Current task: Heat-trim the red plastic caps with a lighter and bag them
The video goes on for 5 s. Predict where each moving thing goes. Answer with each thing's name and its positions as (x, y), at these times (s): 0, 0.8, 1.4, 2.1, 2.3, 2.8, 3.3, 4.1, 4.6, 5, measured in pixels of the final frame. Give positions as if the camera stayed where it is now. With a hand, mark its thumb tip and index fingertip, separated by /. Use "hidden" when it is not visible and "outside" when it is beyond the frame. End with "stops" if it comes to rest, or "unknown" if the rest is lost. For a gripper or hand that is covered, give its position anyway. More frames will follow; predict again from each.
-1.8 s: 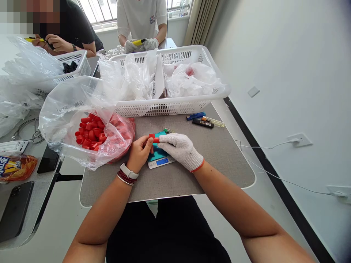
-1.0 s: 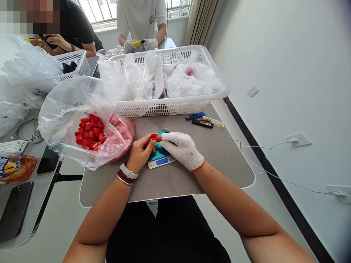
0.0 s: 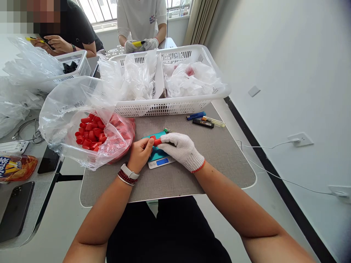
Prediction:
left hand: (155, 138)/(151, 152) (158, 141)/(156, 145) (157, 141)/(153, 141) (159, 143)/(159, 148) (159, 142)/(159, 144) (158, 141)/(157, 148) (157, 141)/(155, 151) (161, 143)/(157, 144) (160, 142)/(157, 145) (158, 141)/(155, 152)

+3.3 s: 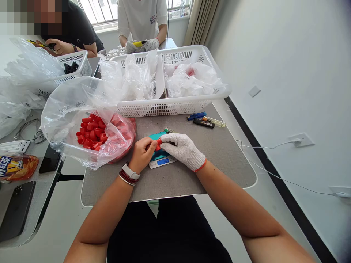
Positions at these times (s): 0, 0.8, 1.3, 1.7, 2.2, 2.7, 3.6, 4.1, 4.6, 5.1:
red plastic cap: (159, 144) (158, 141) (158, 141) (159, 145) (159, 143) (159, 146) (158, 142) (156, 141) (154, 138) (157, 141)
left hand: (158, 140)/(156, 151) (162, 142)/(158, 144) (161, 142)/(158, 145) (159, 141)/(155, 152) (161, 143)/(157, 149) (159, 142)/(155, 152) (162, 143)/(159, 145) (160, 142)/(159, 142) (158, 139)/(153, 138) (162, 144)/(158, 141)
right hand: (161, 144)/(157, 146) (162, 143)/(157, 144) (161, 143)/(156, 144) (162, 144)/(158, 147) (161, 144)/(159, 148) (162, 144)/(158, 147) (161, 144)/(158, 146) (162, 141)/(157, 138) (162, 141)/(159, 140) (162, 143)/(158, 144)

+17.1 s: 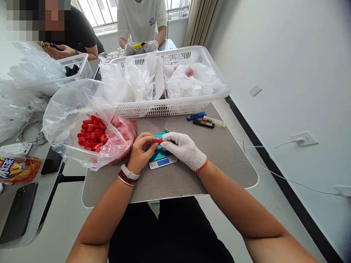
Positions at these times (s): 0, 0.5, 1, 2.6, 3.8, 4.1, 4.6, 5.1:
red plastic cap: (159, 141) (158, 145) (156, 143) (158, 141) (151, 141) (176, 158) (176, 169) (171, 197)
small translucent white plastic bag: hidden hidden hidden hidden hidden (178, 55) (202, 156) (199, 214)
left hand: (159, 144)/(159, 140) (160, 142)/(160, 140) (162, 146)/(158, 138) (160, 145)/(159, 138) (152, 142)/(153, 139) (170, 153)/(172, 152) (178, 173)/(178, 166) (175, 207)/(177, 198)

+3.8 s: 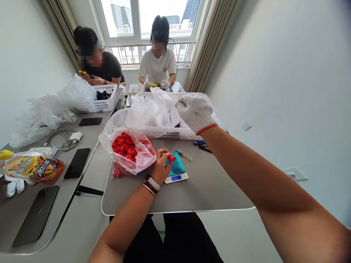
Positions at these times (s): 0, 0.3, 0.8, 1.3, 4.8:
red plastic cap: (171, 158) (194, 173) (198, 180) (195, 201) hidden
small translucent white plastic bag: hidden (198, 106) (213, 171) (211, 221) hidden
left hand: (172, 159)/(172, 157) (189, 169)/(192, 168) (199, 182)/(198, 177) (199, 208)/(198, 203) (171, 196)/(172, 205)

